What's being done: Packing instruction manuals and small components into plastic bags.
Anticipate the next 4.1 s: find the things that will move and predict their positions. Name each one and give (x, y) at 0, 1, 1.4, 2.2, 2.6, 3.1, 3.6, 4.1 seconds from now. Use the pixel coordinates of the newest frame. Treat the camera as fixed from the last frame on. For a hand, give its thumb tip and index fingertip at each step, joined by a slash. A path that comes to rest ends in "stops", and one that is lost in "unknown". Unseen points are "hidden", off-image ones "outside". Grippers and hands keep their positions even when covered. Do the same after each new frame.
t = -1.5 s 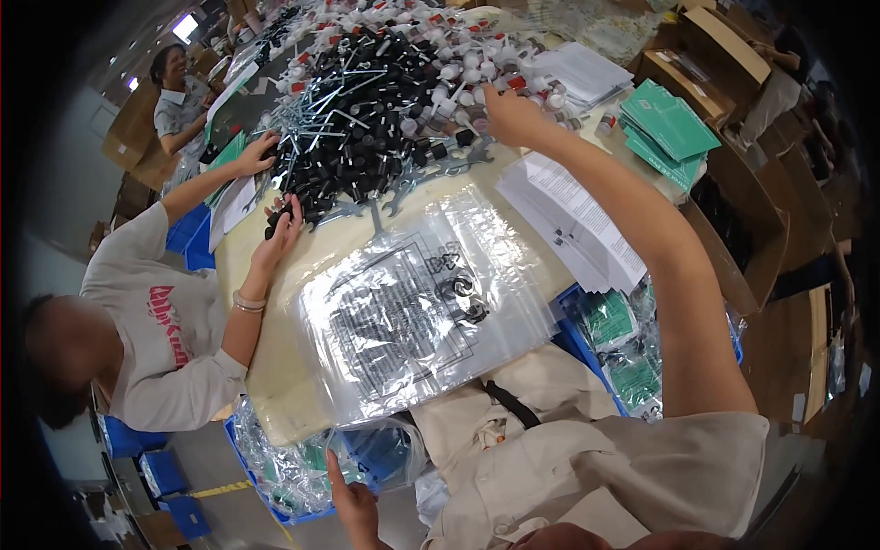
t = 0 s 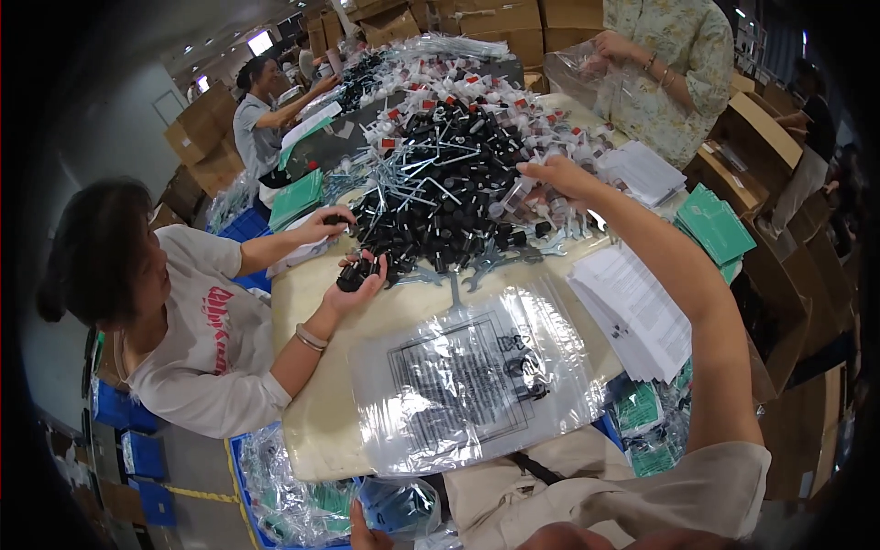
handful of small hardware components: (523, 186) hidden hidden (474, 127) (462, 133) (470, 121) hidden hidden
left hand: (355, 504)/(363, 531) (365, 543)/(335, 507) (378, 548)/(343, 514) (374, 541)/(351, 510) (382, 540)/(349, 508) (371, 541)/(348, 510) (376, 542)/(342, 509) outside/(338, 523)
right hand: (521, 165)/(527, 185) (543, 138)/(519, 120) (536, 143)/(514, 121) (466, 141)/(468, 134) (458, 146)/(458, 144) (455, 138)/(456, 123) (454, 116)/(444, 104) (466, 109)/(466, 104)

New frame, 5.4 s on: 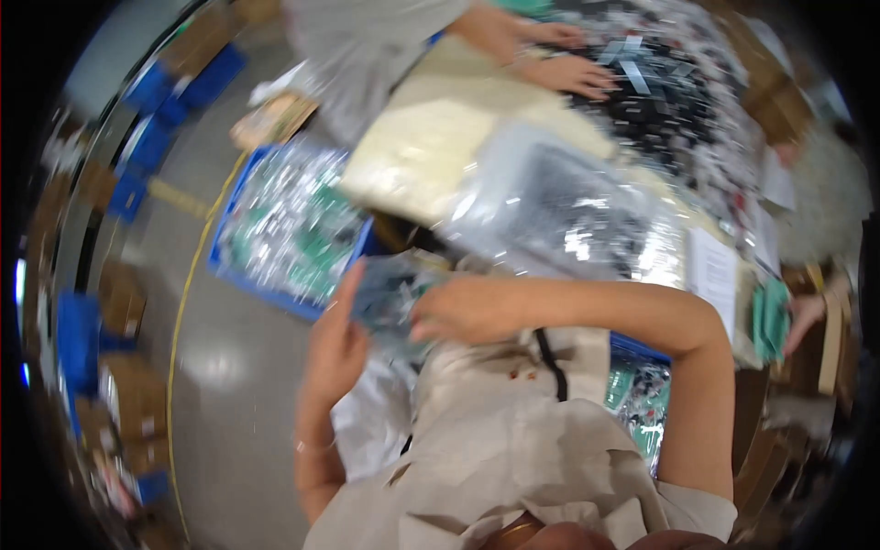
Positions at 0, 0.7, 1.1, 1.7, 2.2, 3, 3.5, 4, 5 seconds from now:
clear plastic bag with green manual: (395, 302) (599, 344) (695, 433) (633, 443) (636, 437) (658, 430) stops
handful of small hardware components: (410, 313) hidden hidden (650, 388) stops
left hand: (351, 334)/(355, 271) (732, 386)/(772, 319) (737, 533)/(734, 525) (775, 513)/(788, 496) outside/(743, 549) (599, 257)/(612, 224) (629, 261)/(625, 240) (619, 248)/(615, 244) (583, 243)/(590, 221)
right hand: (424, 345)/(420, 313) (729, 391)/(729, 384) (746, 434)/(746, 427) (630, 495)/(629, 488) (589, 408)/(607, 397) (568, 433)/(582, 434) (653, 370)/(645, 364) (644, 253)/(640, 257) (599, 240)/(595, 250)

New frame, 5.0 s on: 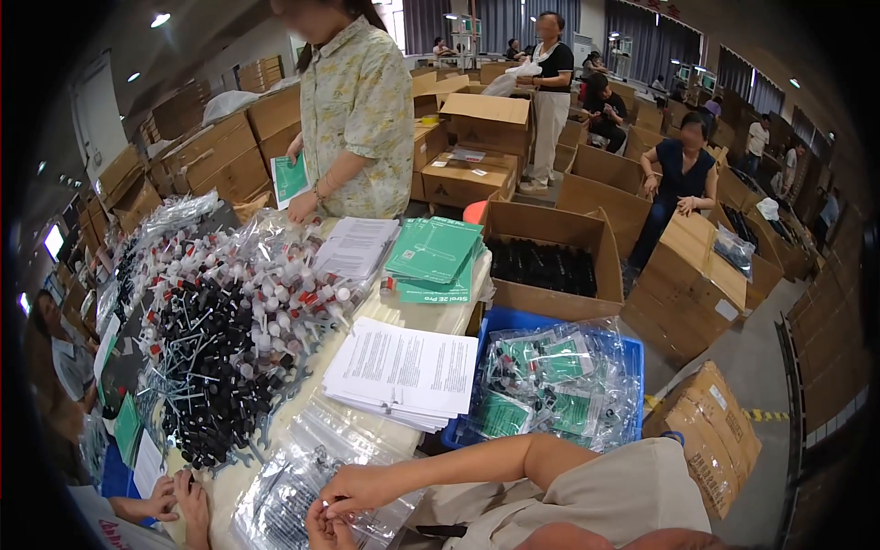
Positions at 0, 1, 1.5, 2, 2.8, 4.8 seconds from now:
clear printed plastic bag: (316, 495) (326, 507) (329, 504) (336, 499) (340, 499) (313, 539)
white instruction sheet: (404, 366) (404, 366) (404, 366) (404, 366) (406, 370) (362, 486)
green instruction manual: (433, 249) (433, 249) (433, 249) (433, 249) (433, 249) (314, 414)
left hand: (339, 516)/(319, 500) (316, 527)/(311, 519) (278, 538)/(249, 506) (318, 507)/(314, 478) (325, 498)/(331, 474) (303, 481)/(310, 475)
right hand: (333, 514)/(344, 512) (327, 516)/(338, 515) (386, 494)/(393, 491) (480, 412)/(441, 391) (450, 387)/(446, 378) (376, 398)/(375, 392)

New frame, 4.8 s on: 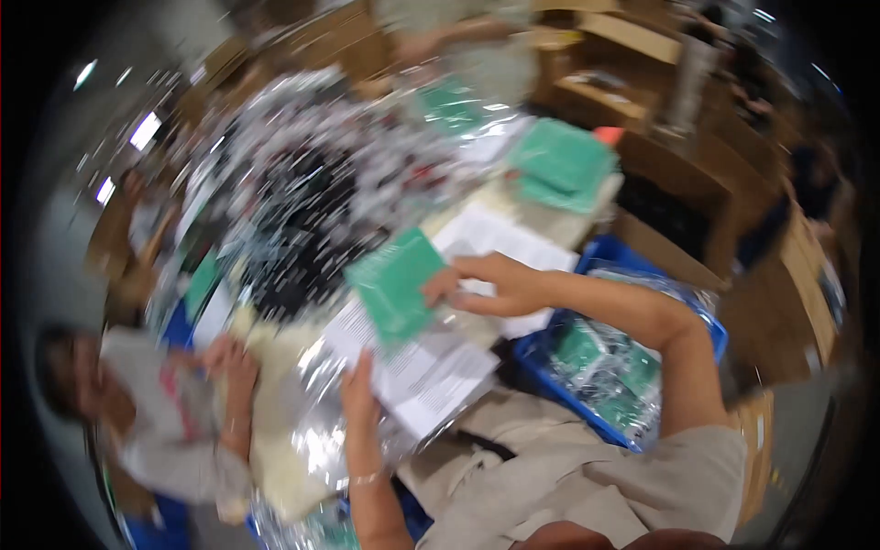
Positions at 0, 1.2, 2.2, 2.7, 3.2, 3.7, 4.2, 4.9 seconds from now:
clear printed plastic bag: (351, 412) outside outside (348, 543) (368, 534) stops
white instruction sheet: (419, 371) (329, 533) (363, 524) (380, 533) hidden hidden hidden hidden
green instruction manual: (399, 285) outside (344, 530) (362, 541) (377, 539) (370, 534) (364, 530) (367, 538)
handful of small hardware components: hidden hidden hidden hidden hidden (356, 279) (366, 222) (282, 178)
left hand: (364, 352)/(373, 348) outside outside (397, 546)/(352, 531) (383, 549)/(349, 528) (357, 537)/(358, 539) (348, 537)/(341, 526) outside/(344, 535)
right hand: (469, 282)/(469, 276) (323, 529)/(318, 522) (345, 506)/(350, 504) (362, 513)/(371, 511) (378, 525)/(391, 523) (372, 289)/(367, 283) (377, 235)/(372, 228) (289, 185)/(285, 177)

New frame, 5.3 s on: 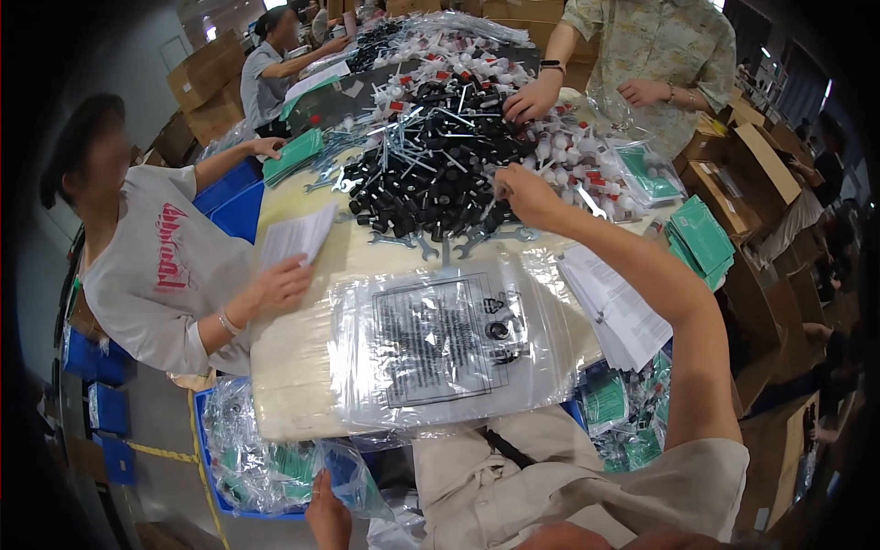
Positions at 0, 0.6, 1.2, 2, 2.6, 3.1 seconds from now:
clear printed plastic bag: (353, 481) (349, 478) (339, 481) (326, 477) (383, 460) (378, 480)
green instruction manual: (357, 489) hidden hidden (331, 481) hidden hidden
handful of small hardware components: (500, 186) (501, 194) (498, 201) (359, 495) hidden hidden
left hand: (330, 500)/(327, 476) (327, 498)/(317, 474) (313, 506)/(303, 482) (338, 521)/(307, 490) (377, 513)/(353, 485) (358, 506)/(333, 469)
right hand: (506, 192)/(499, 186) (514, 224)/(499, 204) (510, 221)/(502, 205) (336, 492)/(348, 500) (362, 477)/(359, 470) (495, 324)/(482, 305)

